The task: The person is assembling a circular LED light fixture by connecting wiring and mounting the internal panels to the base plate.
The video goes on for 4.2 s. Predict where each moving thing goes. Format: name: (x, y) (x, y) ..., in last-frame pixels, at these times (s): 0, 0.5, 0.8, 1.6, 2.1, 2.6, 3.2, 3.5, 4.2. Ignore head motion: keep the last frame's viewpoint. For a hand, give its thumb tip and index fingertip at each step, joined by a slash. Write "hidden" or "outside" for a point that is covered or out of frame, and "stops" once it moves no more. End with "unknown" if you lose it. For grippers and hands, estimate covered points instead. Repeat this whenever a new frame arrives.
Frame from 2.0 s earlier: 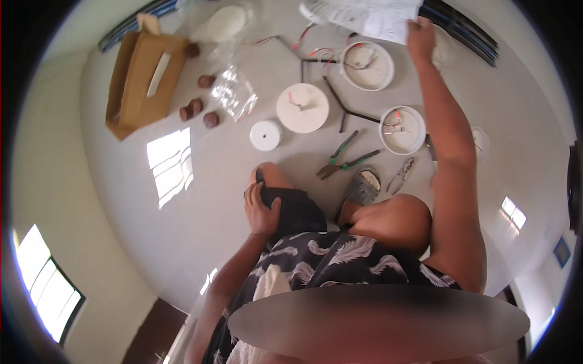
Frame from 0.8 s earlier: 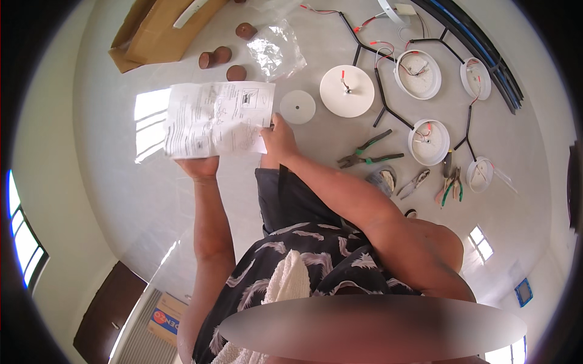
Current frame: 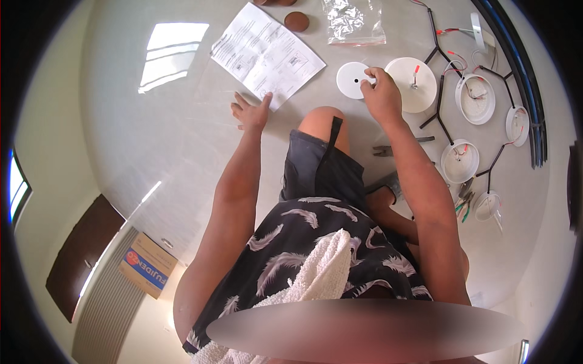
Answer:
small white metal cup with center hole: (355, 80) (353, 80) (353, 80) (353, 80) (347, 79) (343, 82) (336, 91) stops
clear plastic bag of hardware: (353, 21) (353, 21) (353, 21) (353, 21) (353, 21) (353, 21) (353, 21) (353, 21) outside
left hand: (270, 94)/(233, 93) (288, 108)/(241, 100) unknown
right hand: (364, 81)/(366, 73) (354, 95)/(352, 60) (389, 46)/(390, 31) (387, 99)/(379, 72) (364, 65)/(344, 62) (354, 66)/(346, 72) (346, 88)/(359, 85) (366, 33)/(383, 28) outside

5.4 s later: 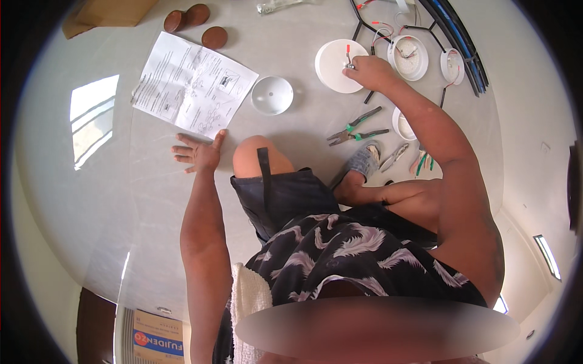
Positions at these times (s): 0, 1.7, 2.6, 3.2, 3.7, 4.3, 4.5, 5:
round white light panel with short stem: (342, 66) (293, 50) (313, 56) stops
right hand: (349, 71)/(359, 70) (310, 45)/(305, 48) (324, 60)/(328, 51) (322, 60)/(324, 51) (322, 59)/(323, 50) (320, 60)/(320, 52) (326, 55)/(326, 46) (390, 11)/(407, 4)

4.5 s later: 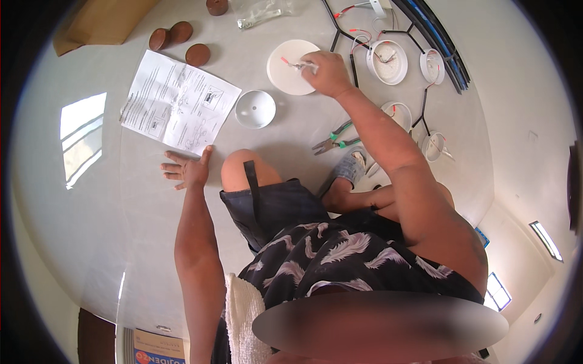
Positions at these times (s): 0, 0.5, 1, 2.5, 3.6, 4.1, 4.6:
white base plate with rod, wires and LED driver: (379, 7) (379, 7) (376, 1) (374, 128) (338, 144) (333, 143) (319, 154)
right hand: (308, 65)/(307, 57) (370, 17)/(386, 9) (369, 11)/(381, 1) (376, 123)/(361, 107) (335, 133)/(320, 106) (325, 131)/(311, 102) (336, 139)/(317, 107)

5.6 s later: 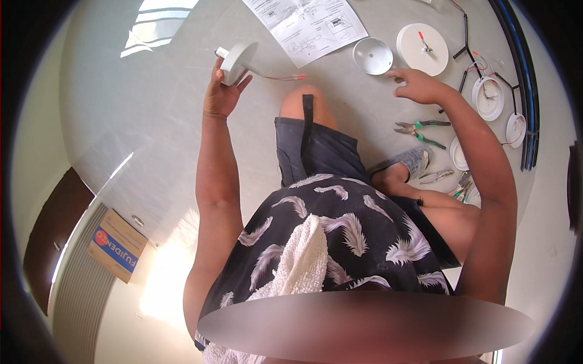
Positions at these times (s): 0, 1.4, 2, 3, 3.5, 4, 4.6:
white base plate with rod, wires and LED driver: (238, 63) (229, 65) (223, 64) (216, 62) (223, 58) (218, 60) (217, 58)
left hand: (218, 71)/(228, 53) (211, 70)/(224, 62) (205, 66)/(216, 63) (199, 64)/(208, 63) (203, 59)/(213, 60) (197, 62)/(209, 60) (199, 59)/(211, 56)
right hand: (397, 91)/(387, 73) (356, 96)/(352, 90) (356, 95)/(351, 90) (350, 93)/(347, 89) (354, 91)/(350, 89) (349, 92)/(347, 91) (347, 92)/(345, 90)

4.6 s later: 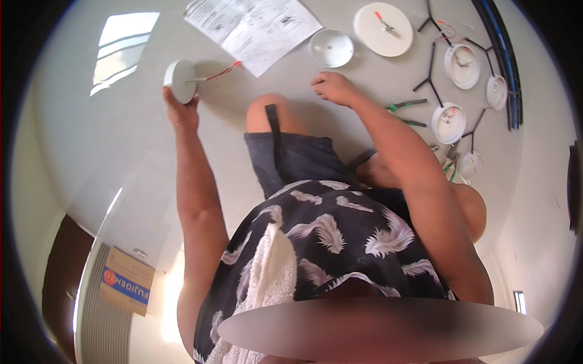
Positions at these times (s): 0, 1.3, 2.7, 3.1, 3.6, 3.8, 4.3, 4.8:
white base plate with rod, wires and LED driver: (180, 81) (262, 45) (384, 71) (372, 71) (369, 85) (366, 97) (395, 102) (385, 102)
left hand: (163, 86)/(174, 79) (251, 58)/(262, 48) (359, 103)/(364, 87) (342, 120)/(350, 101) (340, 120)/(339, 117) (328, 65)/(333, 67) (361, 70)/(365, 66) (361, 61)/(366, 60)
right hand: (317, 88)/(315, 86) (316, 38)/(299, 40) (387, 30)/(376, 31) (378, 32)/(365, 33) (370, 45)/(359, 48) (355, 57)/(347, 64) (376, 63)/(373, 71) (369, 66)/(364, 71)

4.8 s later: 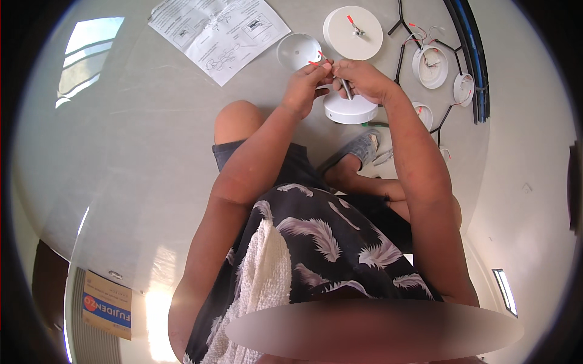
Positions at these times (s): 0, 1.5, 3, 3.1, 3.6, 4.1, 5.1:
white base plate with rod, wires and LED driver: (351, 106) (340, 110) (332, 110) (333, 109) (330, 109) (329, 109) (328, 97)
left hand: (326, 66)/(330, 64) (327, 64)/(329, 67) (315, 65)/(327, 62) (314, 65)/(327, 63) (323, 67)/(329, 68) (325, 70)/(331, 69) (328, 71)/(333, 75)
right hand: (334, 71)/(329, 76) (330, 70)/(322, 76) (332, 72)/(324, 77) (333, 72)/(325, 77) (332, 73)/(325, 78) (331, 73)/(324, 76) (341, 67)/(336, 65)

